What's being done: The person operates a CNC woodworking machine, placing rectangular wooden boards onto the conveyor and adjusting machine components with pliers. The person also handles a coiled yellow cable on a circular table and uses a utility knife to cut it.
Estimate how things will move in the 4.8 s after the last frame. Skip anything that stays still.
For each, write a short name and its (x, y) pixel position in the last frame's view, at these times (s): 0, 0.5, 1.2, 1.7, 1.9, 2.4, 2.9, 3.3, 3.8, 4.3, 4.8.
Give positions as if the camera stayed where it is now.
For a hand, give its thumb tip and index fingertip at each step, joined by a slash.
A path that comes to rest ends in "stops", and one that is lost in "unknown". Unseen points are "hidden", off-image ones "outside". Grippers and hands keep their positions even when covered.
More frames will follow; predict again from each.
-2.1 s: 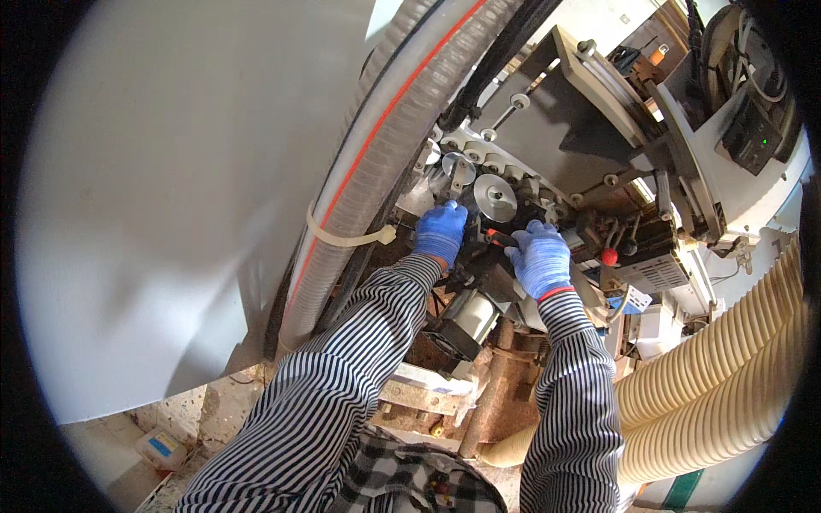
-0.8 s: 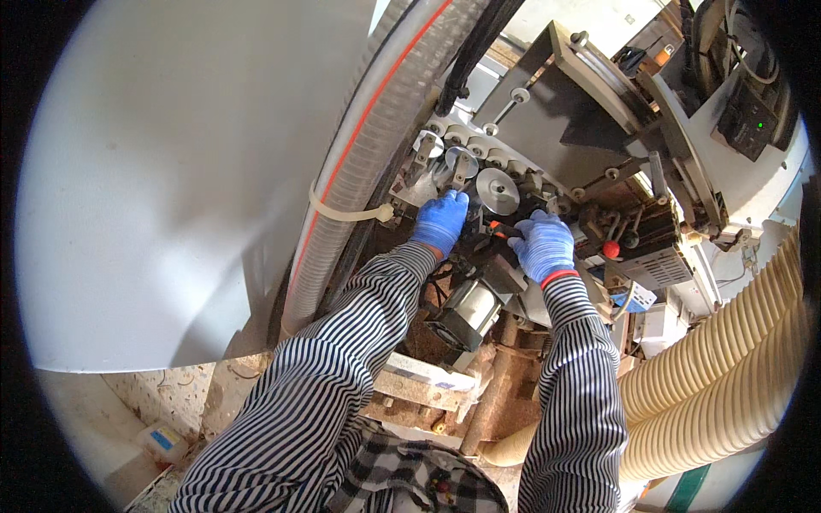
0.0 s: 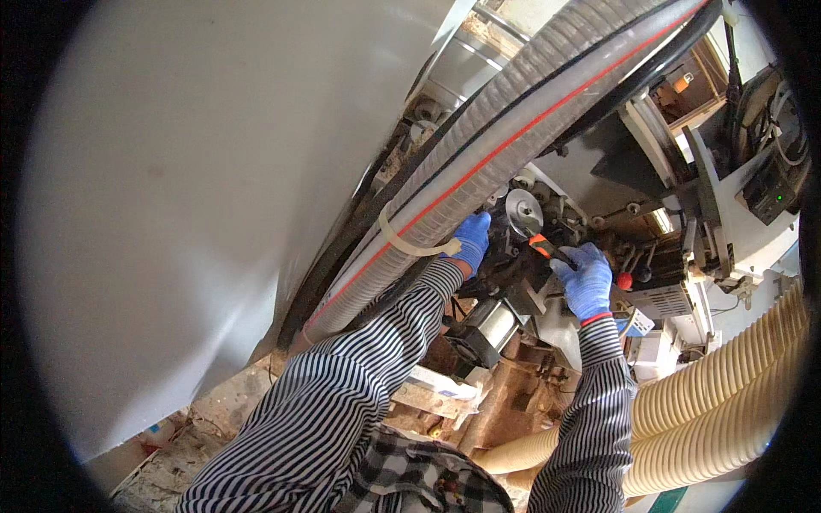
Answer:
orange and black utility knife: (545, 248) (554, 267) (527, 249) (565, 230) (570, 258) (519, 339) (505, 405) (489, 420) (489, 428) (481, 441) (491, 459)
left hand: (487, 228)/(483, 223) (504, 238)/(501, 231) (450, 292)/(449, 281) (453, 297)/(457, 283) (446, 288)/(452, 272) (506, 311)/(518, 299) (430, 319)/(446, 287) (453, 304)/(471, 291) (470, 319)/(486, 310) (561, 347)/(557, 360) (671, 289)/(669, 274)
right hand: (554, 265)/(563, 252) (566, 290)/(574, 278) (532, 261)/(540, 253) (572, 257)/(578, 250) (579, 288)/(587, 274) (537, 371)/(550, 353) (522, 434)/(525, 421) (499, 447)/(496, 440) (498, 453)/(495, 445) (489, 464)/(485, 457) (500, 481)/(492, 473)

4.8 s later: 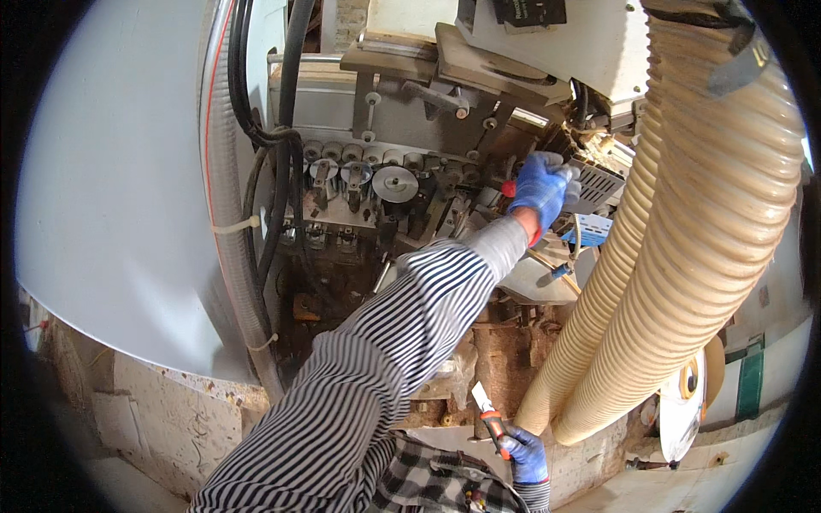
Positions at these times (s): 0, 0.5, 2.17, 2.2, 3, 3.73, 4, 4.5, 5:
orange and black utility knife: (493, 422) (498, 431) (626, 511) (634, 506) (681, 434) stops
left hand: (567, 170)/(560, 160) (566, 137)/(562, 133) (610, 496)/(609, 492) (619, 492)/(619, 487) (673, 420)/(673, 411) (683, 348)/(671, 346) (696, 344)/(687, 334) (709, 421)/(708, 412) (680, 409)/(683, 399)
right hand: (503, 440)/(498, 435) (508, 452)/(507, 445) (626, 512)/(620, 508) (635, 506)/(629, 501) (693, 412)/(690, 407) (696, 390)/(691, 387) (701, 403)/(697, 405) (699, 446)/(693, 445) (711, 421)/(706, 420)

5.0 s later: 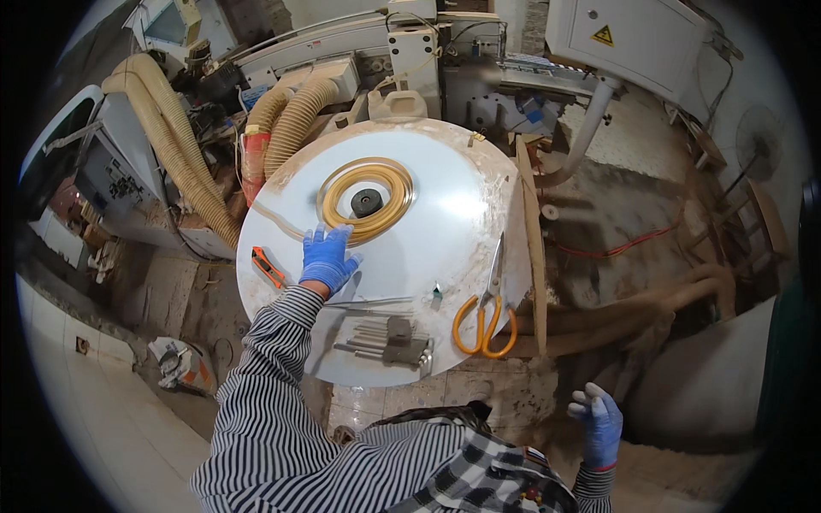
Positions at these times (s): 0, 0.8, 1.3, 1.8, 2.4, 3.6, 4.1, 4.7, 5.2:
rectangular light wooden board: hidden hidden hidden hidden (465, 43) (465, 43) (460, 45) (491, 42) (554, 36)
left hand: (357, 258)/(348, 231) (338, 266)/(329, 254) (649, 248)/(644, 236) (648, 161)/(641, 153) (594, 102)/(584, 95) (612, 114)/(611, 120) (610, 105)/(612, 109) (598, 87)/(598, 89) (589, 70)/(586, 72)
right hand: (600, 402)/(591, 391) (662, 298)/(648, 297) (700, 288)/(690, 290) (702, 281)/(697, 281) (682, 189)/(681, 193) (522, 71)/(523, 76) (469, 67)/(468, 74) (496, 48)/(491, 53) (546, 57)/(544, 60)

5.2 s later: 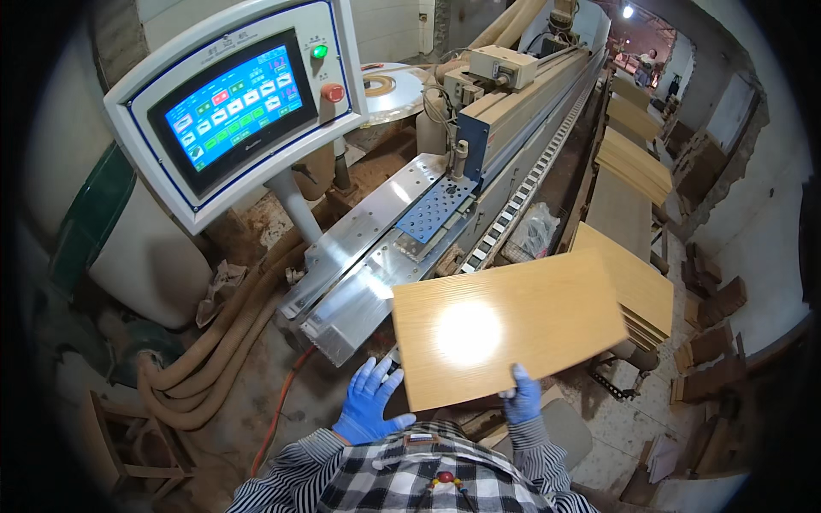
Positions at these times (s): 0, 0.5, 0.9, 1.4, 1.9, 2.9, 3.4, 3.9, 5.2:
rectangular light wooden board: (508, 327) (382, 321) (387, 304) (413, 276) (459, 235) (595, 94) stops
left hand: (412, 418)/(398, 374) (369, 428)/(350, 398) (365, 414)/(342, 394) (393, 386)/(376, 386) (405, 371)/(396, 341) stops
right hand: (516, 367)/(514, 363) (439, 347)/(444, 329) (437, 340)/(450, 316) (456, 311)/(468, 291) (477, 320)/(476, 312) (481, 421)/(481, 424) stops

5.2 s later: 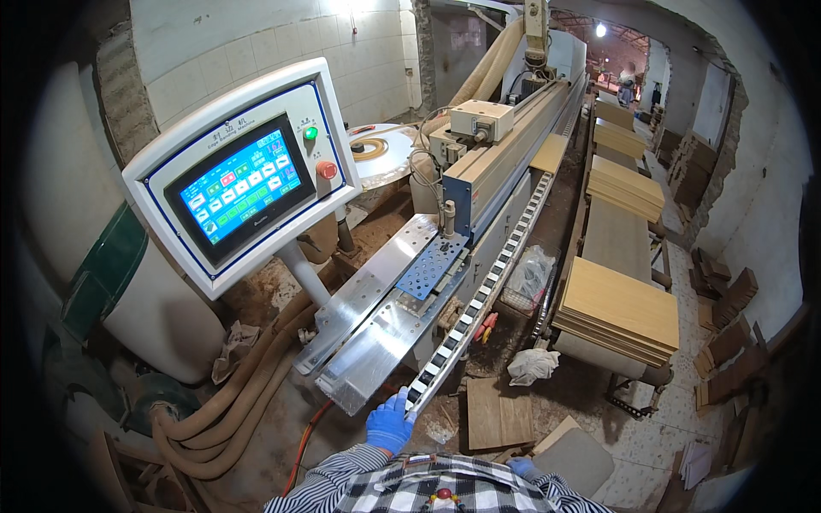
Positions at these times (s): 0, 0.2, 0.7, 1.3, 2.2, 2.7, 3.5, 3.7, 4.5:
rectangular light wooden board: (622, 300) (622, 300) (622, 300) (622, 300) (622, 300) (622, 300) (622, 301) (623, 308) (603, 326)
left hand: (415, 414)/(403, 389) (415, 414)/(403, 388) (415, 414)/(403, 388) (416, 414)/(404, 388) (413, 417)/(403, 390) (419, 422)/(404, 396) (415, 410)/(388, 397) (408, 396)/(382, 391) (389, 394)/(377, 393)
right hand: (506, 461)/(506, 467) (506, 461)/(507, 464) (506, 461)/(508, 464) (506, 461)/(509, 463) (507, 466)/(503, 469) (561, 343)/(564, 336) (570, 316)/(567, 306) (572, 343)/(569, 335) (629, 348)/(621, 347)

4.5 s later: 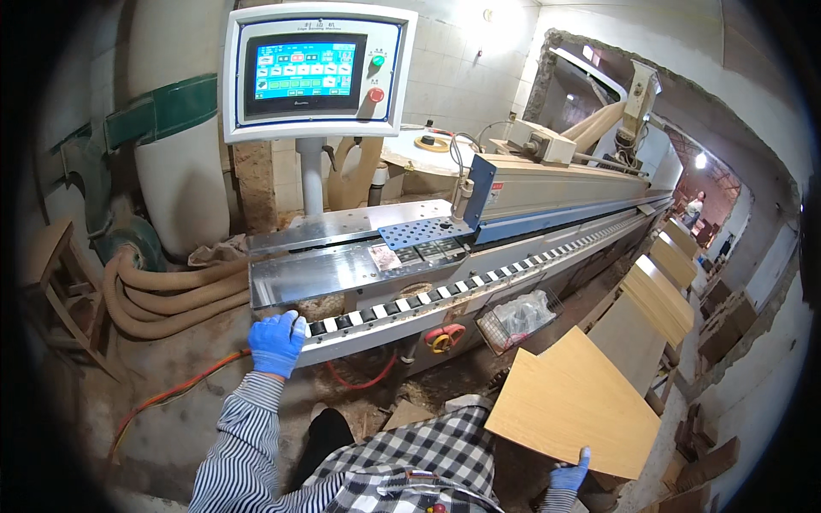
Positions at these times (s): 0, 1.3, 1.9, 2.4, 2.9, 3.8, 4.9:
rectangular light wooden board: (570, 413) (347, 280) (393, 274) (579, 230) stops
rectangular light wooden board: (597, 363) (597, 363) (597, 363) (596, 382) (593, 384) (577, 402) (570, 410)
left hand: (303, 322)/(294, 315) (284, 350)/(261, 322) (312, 345)/(295, 319) (346, 333)/(329, 307) (345, 330)/(330, 312) (347, 331)/(332, 313) (369, 383)/(359, 346)
right hand: (586, 449)/(577, 445) (444, 410)/(440, 402) (440, 434)/(440, 426) (527, 369)/(531, 354) (535, 392)/(537, 377) (579, 432)/(564, 434) (595, 451)/(591, 447)

